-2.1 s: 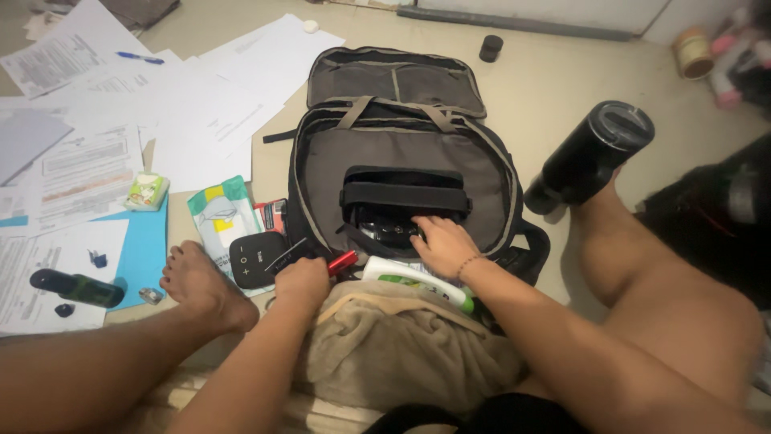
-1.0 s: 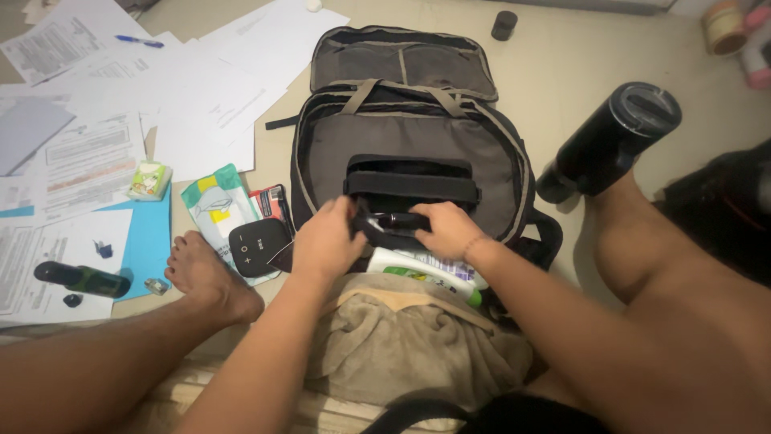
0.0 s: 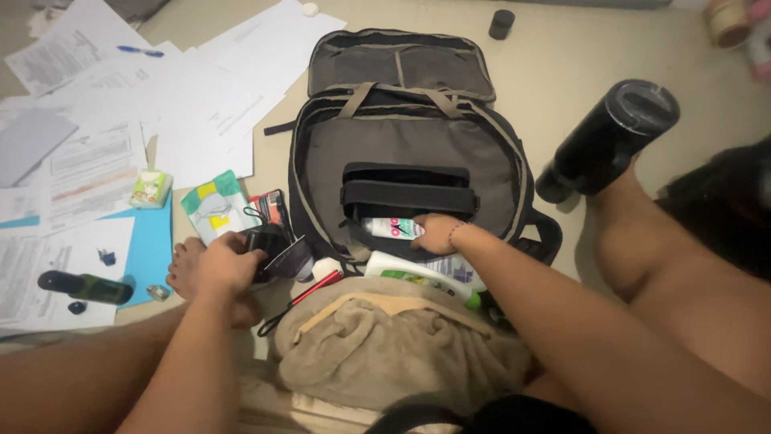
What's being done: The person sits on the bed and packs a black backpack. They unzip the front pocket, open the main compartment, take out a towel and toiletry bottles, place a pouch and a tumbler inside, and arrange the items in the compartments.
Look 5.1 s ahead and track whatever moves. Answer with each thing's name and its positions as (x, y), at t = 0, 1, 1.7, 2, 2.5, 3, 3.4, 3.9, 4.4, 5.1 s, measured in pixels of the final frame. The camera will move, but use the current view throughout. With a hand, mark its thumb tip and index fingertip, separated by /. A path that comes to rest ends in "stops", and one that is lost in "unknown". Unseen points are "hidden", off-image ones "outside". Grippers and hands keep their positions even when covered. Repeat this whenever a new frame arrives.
red perfume bottle with gold cap: hidden hidden hidden hidden hidden hidden (417, 200) (418, 203) (441, 170) (480, 210)
small white packet with pink and green print: (393, 228) (391, 209) (289, 254) (300, 257) (300, 257) (300, 258) (300, 258) (300, 258) hidden hidden
small glossy black container: (261, 242) (275, 264) (275, 264) (275, 264) (275, 264) (275, 264) (275, 264) (275, 264) hidden hidden
left hand: (261, 255)/(242, 248) (385, 220)/(388, 194) (281, 245)/(267, 229) (296, 241)/(269, 218) (323, 183)/(300, 158) (348, 192)/(343, 156) (389, 244)/(383, 203) (398, 256)/(389, 219) (387, 237)/(373, 195) (368, 228)/(364, 199)
right hand: (412, 244)/(413, 221) (403, 214)/(393, 207) (410, 236)/(425, 230) (418, 234)/(431, 217) (499, 202)/(508, 176) (439, 187)/(437, 140) (432, 225)/(442, 211) (434, 212)/(429, 188) (449, 193)/(444, 167) (485, 218)/(497, 207)

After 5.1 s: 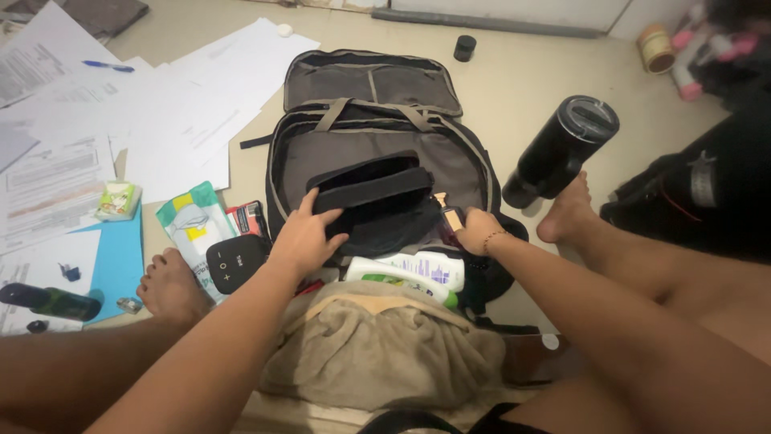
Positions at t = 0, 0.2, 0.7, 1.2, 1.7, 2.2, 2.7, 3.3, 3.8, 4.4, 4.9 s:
black toiletry pouch: (373, 203) (375, 202) (375, 206) (377, 207) (377, 208) (381, 214) (382, 221) (374, 211) (369, 221) (375, 218) (376, 218)
red perfume bottle with gold cap: (451, 219) (450, 218) (447, 204) (447, 204) (447, 204) (450, 219) (459, 217) (418, 166) (400, 185) (401, 194) (392, 196)
left hand: (344, 239)/(340, 210) (343, 241)/(342, 205) (335, 224)/(338, 201) (345, 235)/(335, 224) (345, 228)/(333, 229) (352, 228)/(345, 209) (370, 251)/(349, 223) (351, 242)/(325, 186) (363, 258)/(353, 221) (363, 262)/(355, 213) (363, 265)/(354, 214)
right hand: (456, 227)/(466, 217) (456, 220)/(462, 198) (419, 247)/(423, 235) (420, 231)/(430, 205) (424, 222)/(434, 208) (447, 230)/(465, 218) (451, 219)/(465, 235) (411, 184)/(425, 171) (399, 206)/(398, 175) (418, 203)/(410, 173) (412, 209)/(412, 177)

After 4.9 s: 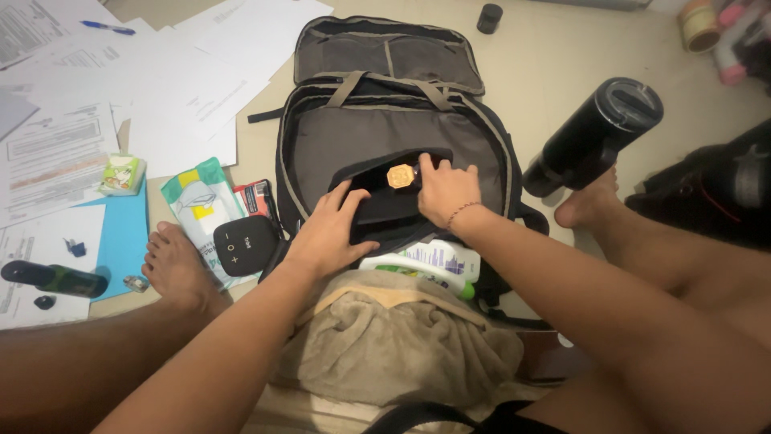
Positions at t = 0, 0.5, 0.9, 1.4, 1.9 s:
red perfume bottle with gold cap: (407, 178) (386, 190) (381, 195) (395, 199) (396, 203)
left hand: (374, 250)/(366, 196) (371, 248)/(367, 200) (372, 247)/(370, 206) (375, 241)/(378, 207) (366, 233)/(358, 202)
right hand: (426, 192)/(428, 158) (403, 195)/(395, 180) (392, 208)/(393, 182) (417, 202)/(412, 187) (407, 208)/(417, 188)

